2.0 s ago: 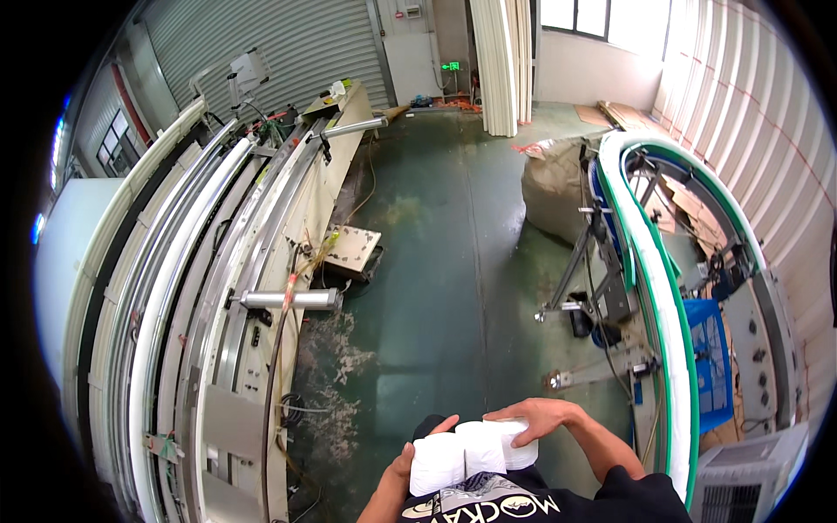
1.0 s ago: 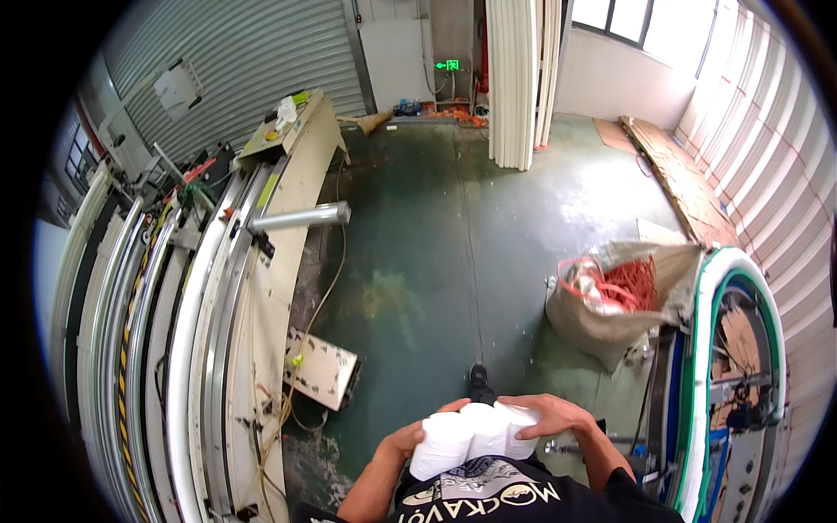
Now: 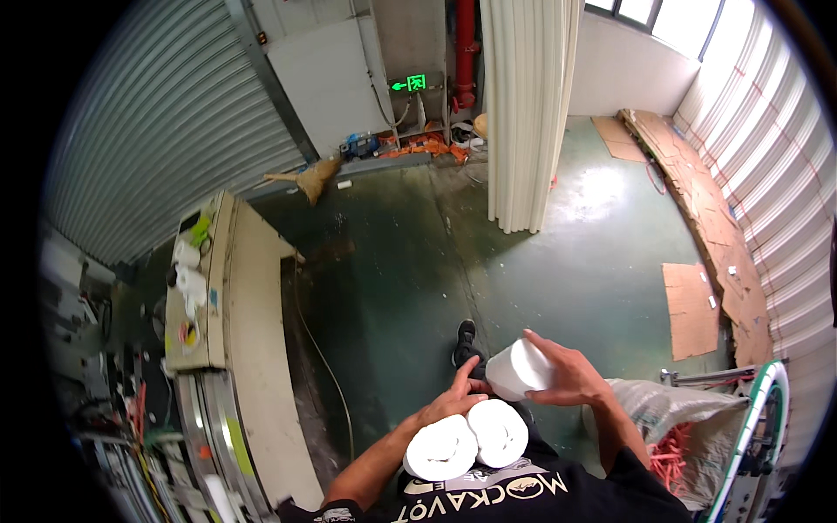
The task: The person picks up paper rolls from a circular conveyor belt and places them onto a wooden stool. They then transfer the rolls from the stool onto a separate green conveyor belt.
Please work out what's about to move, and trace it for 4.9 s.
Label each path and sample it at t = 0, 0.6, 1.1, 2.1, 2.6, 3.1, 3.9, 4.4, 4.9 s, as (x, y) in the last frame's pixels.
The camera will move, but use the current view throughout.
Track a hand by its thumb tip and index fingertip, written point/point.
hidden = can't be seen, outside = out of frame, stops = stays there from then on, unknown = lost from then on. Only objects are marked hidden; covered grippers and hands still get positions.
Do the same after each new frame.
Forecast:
squashed white paper roll: (441, 448) hidden hidden hidden hidden hidden (643, 486) outside outside
squashed white paper roll: (497, 433) hidden hidden hidden hidden hidden (603, 519) outside outside
squashed white paper roll: (519, 370) (397, 136) hidden hidden hidden hidden outside outside hidden
round wooden stool: (481, 126) (481, 126) (481, 126) (441, 127) (465, 194) (459, 392) (487, 504) outside outside
right hand: (534, 393)/(528, 330) (408, 139)/(386, 127) (475, 145)/(471, 154) (434, 146)/(436, 154) (444, 207)/(449, 217) (435, 374)/(435, 383) (461, 474)/(461, 474) outside/(492, 522) outside

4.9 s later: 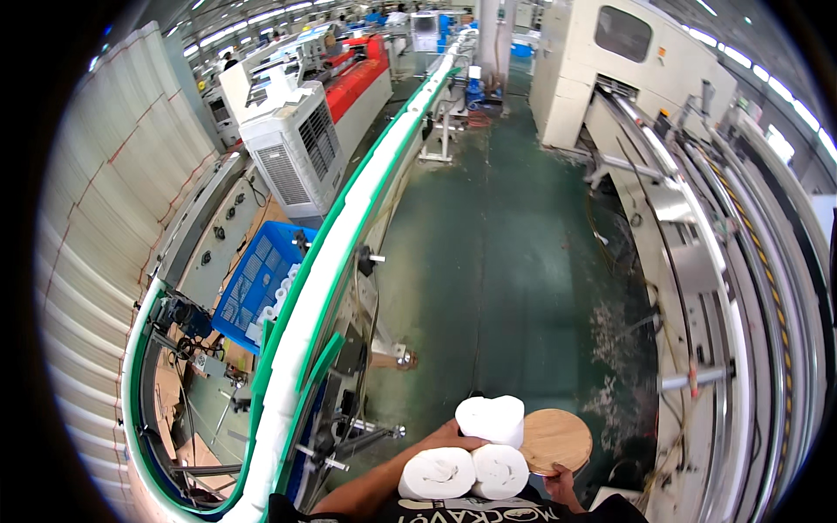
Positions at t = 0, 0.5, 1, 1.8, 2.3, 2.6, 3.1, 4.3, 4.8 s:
squashed white paper roll: (437, 475) (481, 238) (491, 127) (487, 82) (492, 81) (494, 81) (498, 81) (490, 82) (485, 80)
squashed white paper roll: (498, 472) (525, 258) (521, 148) (506, 88) (503, 95) (512, 93) (505, 80) (470, 109) (469, 110)
squashed white paper roll: (490, 421) (511, 222) (517, 133) (499, 88) (495, 99) (503, 98) (498, 86) (486, 87) (486, 100)
round wooden stool: (553, 443) (555, 297) (552, 212) (513, 133) (474, 129) stops
left hand: (493, 444)/(495, 417) (514, 237)/(515, 234) (515, 136)/(517, 143) (502, 88)/(502, 97) (496, 100)/(492, 111) (507, 98)/(503, 109) (504, 85)/(500, 96) (493, 87)/(489, 97) (482, 85)/(493, 89)
right hand: (555, 461)/(557, 454) (563, 327)/(564, 324) (557, 233)/(558, 236) (525, 142)/(526, 144) (487, 133)/(485, 136) (484, 133)/(485, 136) (504, 77)/(497, 85) (474, 110)/(470, 112) (490, 103)/(488, 102)

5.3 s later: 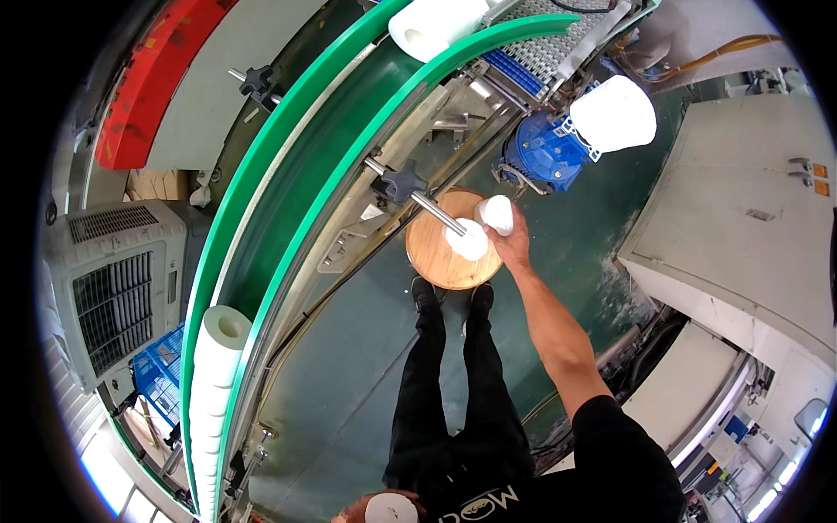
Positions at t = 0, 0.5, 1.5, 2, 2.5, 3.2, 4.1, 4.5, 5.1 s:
squashed white paper roll: (391, 510) (410, 476) (433, 277) (431, 270) stops
white paper roll: (612, 115) (612, 115) (612, 115) (611, 190) (495, 269) (486, 271) stops
white toilet paper roll: hidden hidden hidden hidden (389, 86) (279, 258) (307, 316) (296, 318) (298, 307)
left hand: (368, 512)/(411, 496) (377, 472)/(423, 447) (432, 291)/(422, 260) (406, 332)/(387, 319) (398, 439)/(390, 438) (222, 345)/(201, 351) (175, 512)/(153, 473) (164, 513)/(140, 461) (154, 486)/(138, 432)
right hand: (485, 228)/(511, 200) (450, 505)/(424, 447) (497, 282)/(517, 251) (611, 210)/(654, 168) (485, 263)/(523, 276) (521, 418)/(518, 404) (471, 438)/(469, 412) (465, 432)/(462, 406) (456, 436)/(451, 416)

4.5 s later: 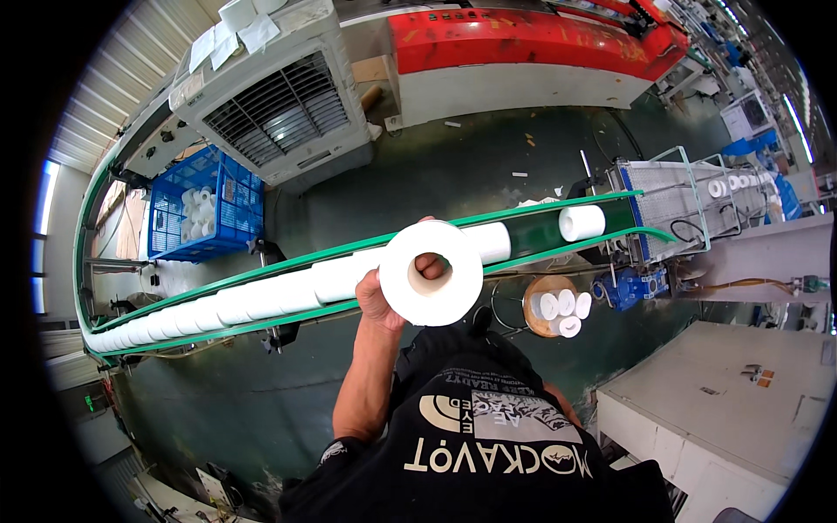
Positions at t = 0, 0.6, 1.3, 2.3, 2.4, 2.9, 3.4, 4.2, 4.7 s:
white toilet paper roll: outside outside outside outside outside (275, 74) (380, 264) (144, 211) (144, 211)
left hand: (376, 275)/(431, 223) (417, 248)/(459, 213) (458, 247)/(424, 248) (178, 257)/(170, 244) (172, 264)/(169, 258) (186, 215)/(186, 200) (217, 256)/(222, 240) (213, 280)/(215, 270) (193, 149)/(191, 134)
right hand: (533, 399)/(530, 387) (523, 401)/(518, 391) (524, 376)/(517, 380) outside outside outside (405, 282)/(416, 254) (242, 20)/outside (252, 7)/outside

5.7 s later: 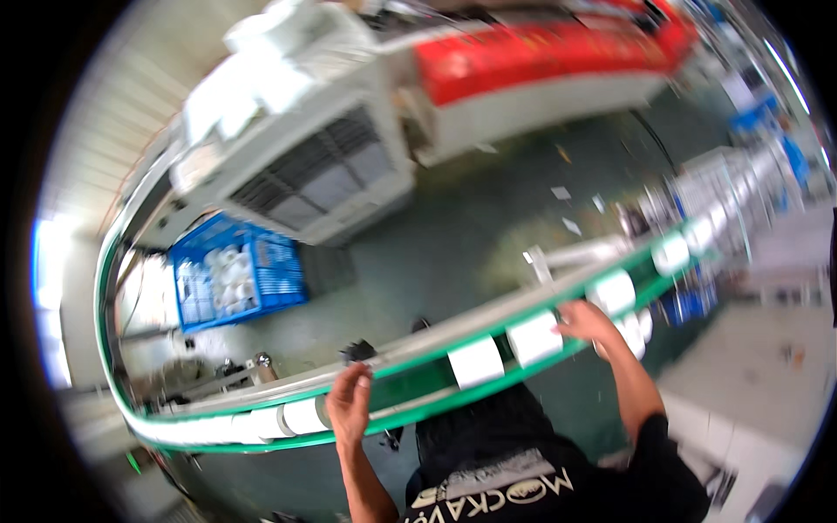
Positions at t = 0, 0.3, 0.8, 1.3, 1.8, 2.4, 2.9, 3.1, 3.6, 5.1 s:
white toilet paper roll: (535, 339) (394, 393) (394, 393) (394, 393) (394, 393) hidden hidden hidden hidden hidden
white toilet paper roll: (290, 26) (290, 26) (297, 10) (600, 298) (512, 348) hidden hidden hidden hidden hidden
white toilet paper roll: outside outside outside outside outside (295, 7) outside (313, 31) (416, 46) (637, 330)
white toilet paper roll: (252, 38) (252, 38) (252, 38) (252, 38) (252, 38) (252, 38) (252, 38) (252, 38) (251, 29) (408, 390)
left hand: (364, 380)/(362, 366) (361, 384)/(356, 365) (331, 408)/(325, 392) (400, 417)/(392, 395) (428, 432)/(418, 411) (339, 405)/(336, 382) (233, 213)/(215, 187) (245, 63)/(222, 34) (259, 46)/(254, 24) (406, 446)/(389, 405)
right hand: (555, 331)/(556, 307) (327, 96)/(321, 45) (307, 13)/outside (625, 307)/(621, 270) (538, 339)/(543, 316) (299, 16)/outside outside outside (462, 24)/(433, 17) (664, 330)/(640, 300)

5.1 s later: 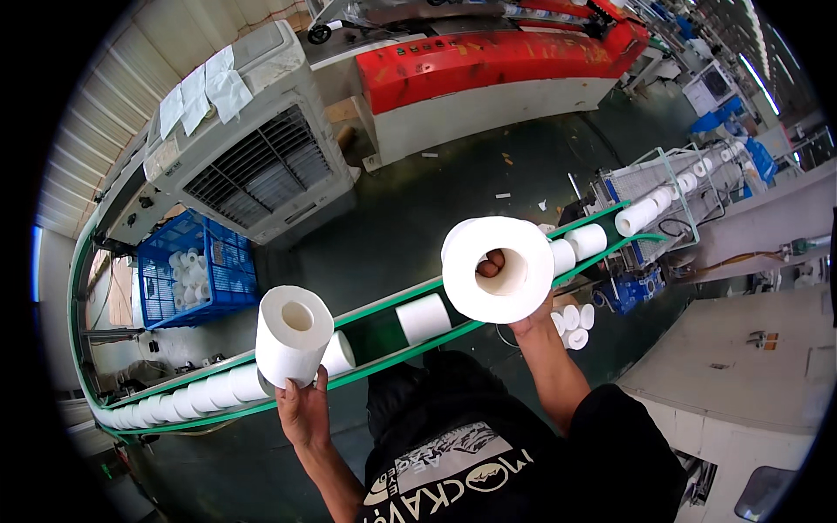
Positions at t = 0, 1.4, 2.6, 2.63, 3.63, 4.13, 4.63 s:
white toilet paper roll: (497, 269) (472, 287) (466, 291) (465, 292) (464, 285) (462, 336) (465, 332)
white toilet paper roll: (293, 336) (280, 355) (337, 366) (336, 367) (303, 391) (341, 386) (363, 369)
left hand: (286, 386)/(280, 352) (286, 414)/(300, 358) (311, 411)/(326, 379) (309, 414)/(323, 372) (319, 432)/(310, 413) (360, 422)/(342, 405) (371, 404)/(353, 386)
right hand: (537, 272)/(503, 243) (519, 288)/(482, 245) (508, 293)/(481, 262) (508, 293)/(481, 265) (503, 293)/(482, 267) (503, 306)/(450, 279) (500, 313)/(458, 283)

